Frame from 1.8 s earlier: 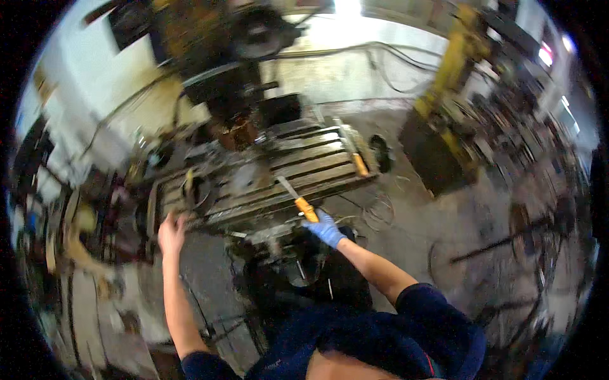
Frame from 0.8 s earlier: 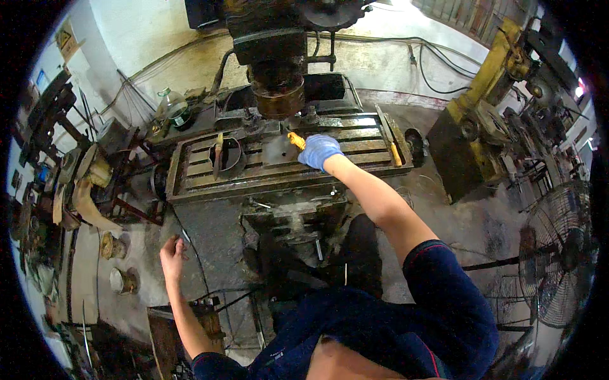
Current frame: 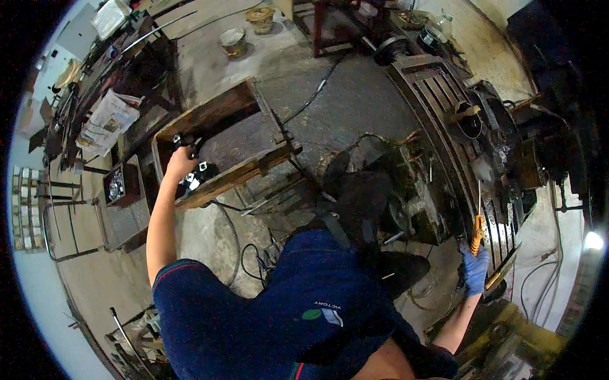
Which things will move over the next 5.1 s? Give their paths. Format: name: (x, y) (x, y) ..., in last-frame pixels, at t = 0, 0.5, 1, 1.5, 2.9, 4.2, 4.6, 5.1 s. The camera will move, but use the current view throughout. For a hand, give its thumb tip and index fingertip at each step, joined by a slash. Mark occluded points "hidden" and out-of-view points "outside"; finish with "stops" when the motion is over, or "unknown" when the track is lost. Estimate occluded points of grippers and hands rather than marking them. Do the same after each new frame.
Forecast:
yellow air blow gun: (478, 229) (464, 240) (444, 237) (424, 225) (467, 241) stops
small metal workpiece: hidden hidden (208, 147) (400, 119) (495, 180) (500, 169) (501, 173) (509, 178)
left hand: (196, 161)/(193, 153) (205, 162)/(203, 158) (205, 147)/(201, 141) (370, 103)/(375, 102) (481, 171)/(487, 167) (490, 167)/(489, 159) (489, 167)/(490, 157) (404, 125)/(407, 116)
right hand: (463, 245)/(466, 250) (446, 256)/(451, 258) (424, 253)/(434, 248) (401, 243)/(414, 235) (456, 246)/(459, 248) (549, 347)/(550, 333) (549, 344)/(549, 329) (541, 339)/(542, 320)

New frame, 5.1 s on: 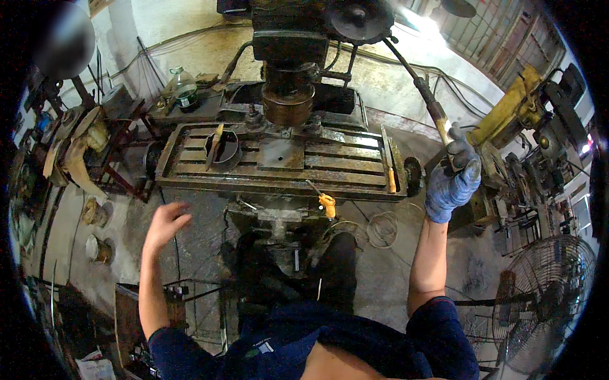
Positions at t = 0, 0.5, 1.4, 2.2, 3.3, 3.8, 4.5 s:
yellow air blow gun: (326, 202) (326, 202) (326, 202) (326, 202) (328, 200) (327, 177) (311, 216)
long machine feed lever: (433, 107) (425, 110) (439, 105) (472, 48) (474, 18) stops
small metal workpiece: hidden hidden hidden hidden hidden (127, 271) (256, 190)
left hand: (188, 217)/(187, 206) (121, 305)/(118, 302) (170, 344)/(168, 344) (160, 345)/(159, 346) (158, 342)/(159, 344) (117, 275)/(116, 266) (256, 180)/(249, 187)
right hand: (475, 163)/(452, 153) (458, 168)/(444, 147) (482, 154)/(462, 143) (527, 68)/(521, 52) (320, 211)/(325, 207) (329, 199)/(347, 194) (316, 233)/(332, 228)

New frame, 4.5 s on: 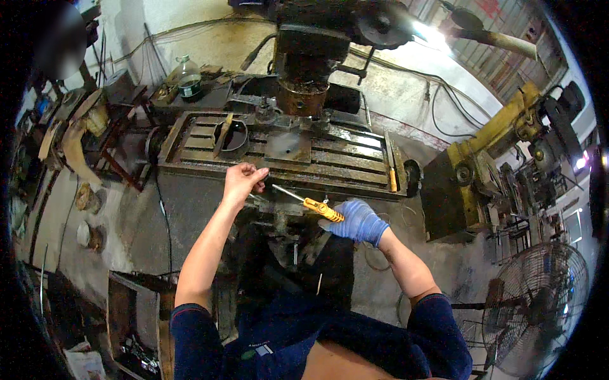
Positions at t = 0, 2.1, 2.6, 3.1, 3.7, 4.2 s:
yellow air blow gun: (320, 208) (333, 197) stops
long machine feed lever: (485, 37) (485, 37) (481, 32) (479, 88) (452, 108) (450, 105)
small metal workpiece: (265, 180) (294, 137) (287, 126) (290, 126) (293, 126) (299, 125)
left hand: (266, 170)/(258, 176) (287, 133)/(284, 124) (289, 125)/(283, 122) (295, 132)/(285, 129) (292, 132)/(279, 131) (265, 147)/(265, 138)
right hand: (323, 225)/(338, 222) (370, 212)/(371, 213) (506, 34)/(503, 35) (520, 121)/(518, 109) (484, 147)/(472, 136) (484, 152)/(468, 135)

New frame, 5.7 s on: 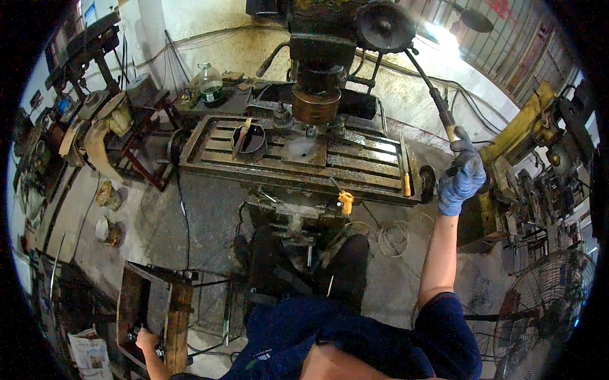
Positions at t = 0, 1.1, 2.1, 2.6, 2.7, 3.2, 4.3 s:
yellow air blow gun: (345, 199) (345, 199) (348, 201) (346, 176) (332, 171) (335, 217) (344, 197)
long machine feed lever: (442, 110) (474, 79) (476, 41) stops
small metal workpiece: hidden hidden (171, 210) (230, 205) (233, 208) (279, 187) (309, 133)
left hand: (153, 338)/(146, 334) (152, 349)/(148, 350) (156, 211)/(163, 210) (228, 200)/(231, 193) (232, 205)/(234, 198) (278, 186)/(281, 176) (307, 140)/(305, 134)
right hand: (469, 161)/(456, 156) (505, 100)/(506, 97) (337, 210)/(339, 209) (348, 192)/(363, 192) (335, 185)/(351, 184) (341, 231)/(355, 228) (377, 213)/(383, 211)

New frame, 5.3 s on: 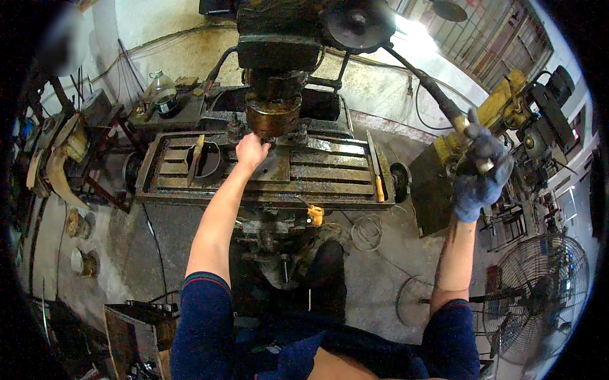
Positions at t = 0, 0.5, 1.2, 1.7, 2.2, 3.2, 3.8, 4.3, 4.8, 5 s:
long machine feed lever: (444, 103) (441, 110) (444, 112) (437, 118) (428, 123) (442, 117) (481, 105) (483, 71) (483, 44) (483, 44)
wooden-handled oil brush: (195, 158) (202, 149) (242, 144) (256, 146) (264, 153) (262, 158) (264, 148) (221, 149) (193, 159) (196, 158)
left hand: (269, 146)/(259, 144) (219, 160)/(211, 141) (232, 153)/(233, 147) (247, 153)/(248, 146) (250, 164)/(252, 156) (248, 166)/(250, 161) (249, 157)/(250, 154) (207, 165)/(207, 157) (194, 178)/(188, 166) (183, 183)/(175, 172)
right hand: (500, 162)/(479, 160) (487, 166)/(469, 153) (488, 161)/(468, 152) (481, 173)/(458, 172) (467, 178)/(443, 182) (472, 168)/(460, 141) (525, 110)/(499, 110) (507, 115)/(503, 103) (312, 223)/(312, 217) (307, 219)/(312, 214)

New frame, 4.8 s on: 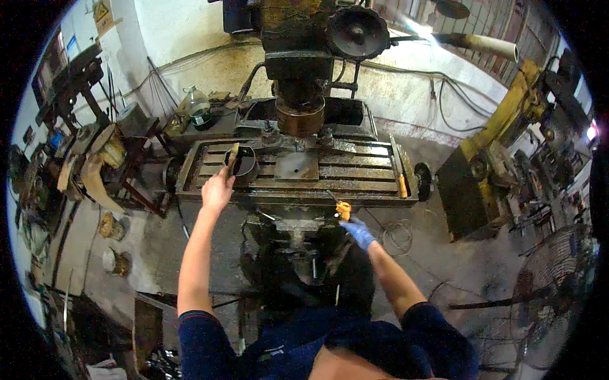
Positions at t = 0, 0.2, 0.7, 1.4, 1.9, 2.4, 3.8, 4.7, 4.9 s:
yellow air blow gun: (343, 209) (345, 209) (326, 184) (339, 191) (290, 271) (294, 260) (300, 257) (339, 206) (343, 211)
small metal workpiece: hidden hidden hidden hidden hidden hidden (252, 240) (292, 184) (294, 159)
left hand: (232, 177)/(227, 167) (222, 182)/(215, 172) (205, 220)/(199, 213) (252, 238)/(255, 227) (241, 252)/(246, 247) (166, 347)/(162, 350) (252, 226)/(249, 227) (289, 172)/(285, 179) (298, 160)/(288, 160)
right hand: (341, 222)/(342, 217) (337, 218)/(342, 214) (329, 200)/(347, 197) (339, 214)/(356, 214) (300, 282)/(311, 274) (306, 274)/(310, 265) (317, 273)/(327, 261) (335, 214)/(341, 213) (341, 219)/(349, 216)

